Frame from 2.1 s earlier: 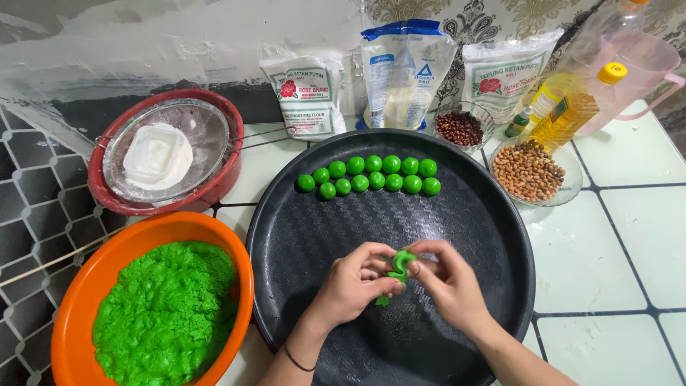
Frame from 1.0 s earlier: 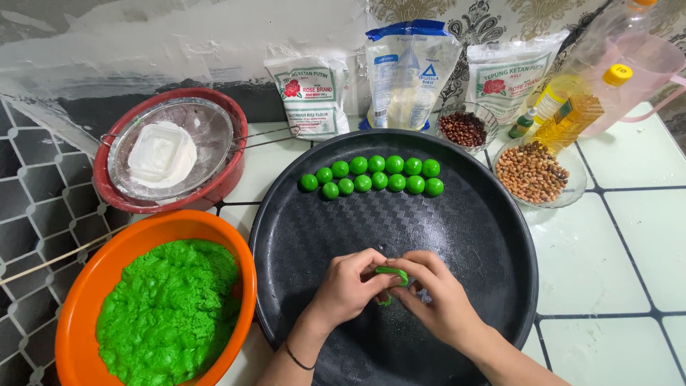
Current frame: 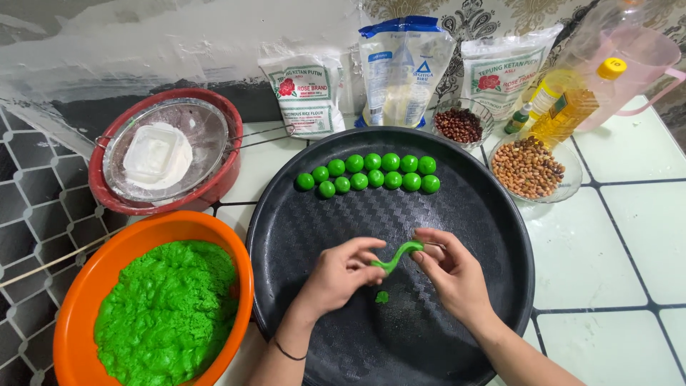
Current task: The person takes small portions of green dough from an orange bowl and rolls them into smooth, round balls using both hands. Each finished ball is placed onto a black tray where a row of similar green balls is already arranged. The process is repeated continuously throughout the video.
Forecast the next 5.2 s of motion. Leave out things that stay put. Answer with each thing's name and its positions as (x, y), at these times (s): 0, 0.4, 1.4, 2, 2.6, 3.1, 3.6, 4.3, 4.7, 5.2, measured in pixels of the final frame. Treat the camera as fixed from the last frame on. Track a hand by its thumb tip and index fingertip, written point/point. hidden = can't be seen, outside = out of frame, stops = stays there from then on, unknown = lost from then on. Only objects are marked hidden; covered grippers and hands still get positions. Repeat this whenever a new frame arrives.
small piece of green dough: (398, 256) (388, 269) (392, 270) (394, 264) (399, 259) (388, 264) (398, 271) (391, 265) stops
left hand: (382, 273)/(385, 245) (391, 271)/(388, 257) (390, 264)/(391, 265) (393, 268)/(391, 268) (391, 265)/(391, 263) (395, 272)/(396, 272) (395, 277)/(395, 253) (401, 281)/(388, 266) (388, 266)/(387, 261) (393, 268)/(389, 263)
right hand: (417, 257)/(418, 235) (391, 285)/(383, 262) (394, 283)/(388, 260) (400, 279)/(394, 252) (415, 261)/(409, 246) (392, 290)/(383, 254) (404, 274)/(400, 262) (403, 275)/(398, 261) (408, 270)/(398, 254) (398, 278)/(391, 269)

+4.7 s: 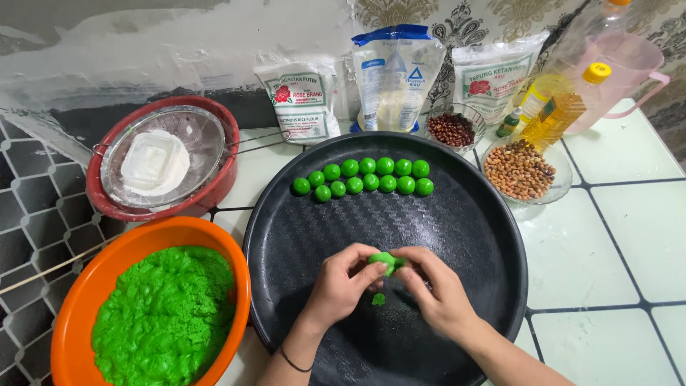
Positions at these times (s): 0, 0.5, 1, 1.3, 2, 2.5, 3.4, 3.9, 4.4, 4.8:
left hand: (384, 267)/(383, 262) (389, 269)/(384, 264) (382, 261)/(387, 252) (391, 270)/(387, 268) (383, 265)/(384, 262) (384, 274)/(387, 268) (385, 283)/(385, 268) (392, 271)/(373, 268) (384, 273)/(381, 265) (400, 290)/(393, 266)
right hand: (403, 270)/(393, 255) (394, 279)/(387, 270) (391, 279)/(388, 262) (396, 276)/(391, 254) (392, 280)/(387, 249) (389, 284)/(383, 256) (403, 272)/(395, 243) (395, 277)/(387, 264) (388, 288)/(383, 262) (397, 276)/(400, 264)

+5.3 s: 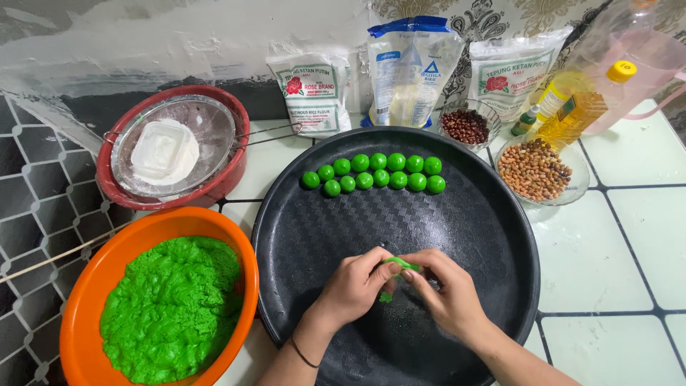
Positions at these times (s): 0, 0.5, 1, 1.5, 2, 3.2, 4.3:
small piece of green dough: (400, 264) (396, 264) (405, 259) (384, 269) (398, 264) (401, 270) (393, 260)
left hand: (398, 265)/(394, 275) (396, 269)/(396, 265) (397, 274)/(390, 263) (397, 274)/(377, 258) (404, 276)/(398, 267) (400, 275)/(397, 270) (396, 268)/(383, 258)
right hand: (406, 274)/(400, 262) (414, 266)/(402, 258) (427, 255)/(417, 246) (395, 293)/(385, 261) (410, 269)/(403, 259) (414, 268)/(404, 262) (403, 277)/(394, 252)

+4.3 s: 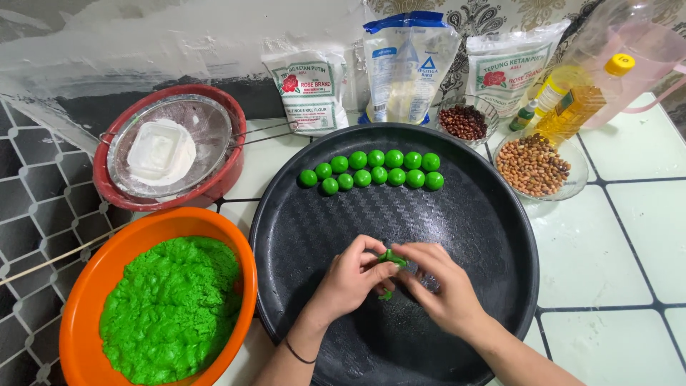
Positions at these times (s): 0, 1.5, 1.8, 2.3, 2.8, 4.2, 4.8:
small piece of green dough: (392, 258) (388, 265) (392, 265) (401, 261) (409, 267) (400, 263) (398, 262)
left hand: (395, 266)/(382, 256) (394, 271)/(394, 260) (397, 273)/(392, 259) (395, 275)/(396, 265) (400, 290)/(406, 245) (404, 285)/(394, 246) (388, 255)/(394, 252)
right hand: (402, 275)/(393, 250) (398, 279)/(391, 250) (398, 281)/(394, 260) (421, 255)/(412, 242) (428, 251)/(422, 245) (412, 266)/(408, 250) (408, 268)/(404, 253)

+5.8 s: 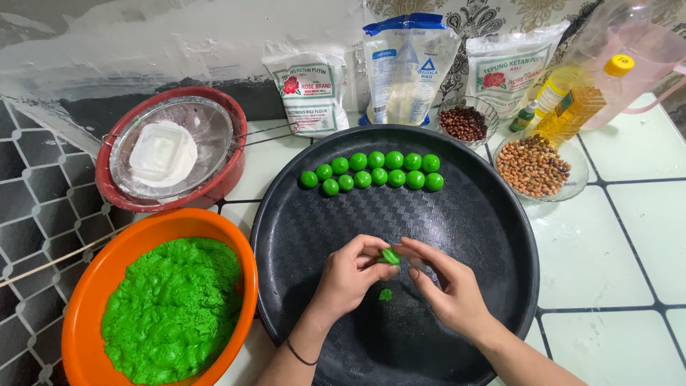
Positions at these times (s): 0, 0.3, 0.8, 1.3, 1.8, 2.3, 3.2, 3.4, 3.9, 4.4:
small piece of green dough: (390, 256) (396, 261) (395, 264) (397, 260) (401, 259) (405, 250) (405, 256) (401, 257) (398, 252) (392, 252)
left hand: (395, 270)/(387, 248) (398, 266)/(387, 257) (395, 269)/(393, 263) (394, 267)/(390, 263) (396, 265)/(395, 266) (391, 255)/(395, 245) (387, 256)/(385, 250) (390, 266)/(386, 245) (387, 262)/(390, 240) (387, 261)/(390, 239)
right hand: (410, 271)/(402, 240) (402, 275)/(395, 252) (397, 281)/(392, 261) (401, 275)/(396, 249) (407, 271)/(400, 246) (427, 248)/(421, 239) (411, 264)/(408, 251) (408, 261)/(399, 246) (412, 256)/(409, 240) (409, 277)/(392, 238)

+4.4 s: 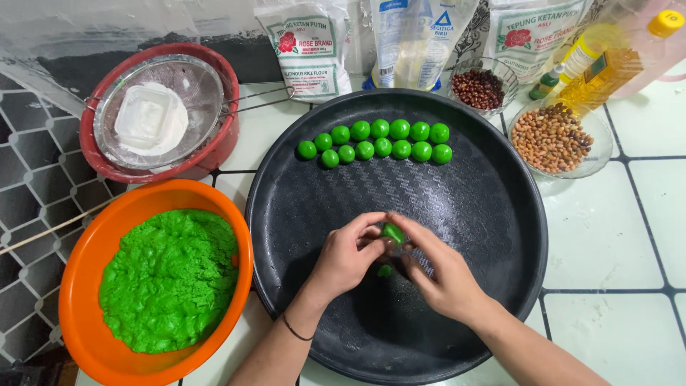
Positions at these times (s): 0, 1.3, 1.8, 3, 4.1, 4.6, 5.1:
small piece of green dough: (393, 233) (404, 237) (403, 242) (400, 244) (399, 236) (405, 219) (393, 176)
left hand: (388, 242)/(392, 219) (394, 241)/(401, 217) (398, 243)/(392, 240) (400, 251)/(398, 241) (391, 236)/(391, 231) (393, 217)/(394, 212) (386, 171)/(385, 171)
right hand: (410, 260)/(394, 219) (427, 234)/(416, 224) (412, 248)/(408, 226) (410, 250)/(401, 237) (395, 246)/(395, 224) (396, 232)/(400, 212) (389, 176)/(390, 165)

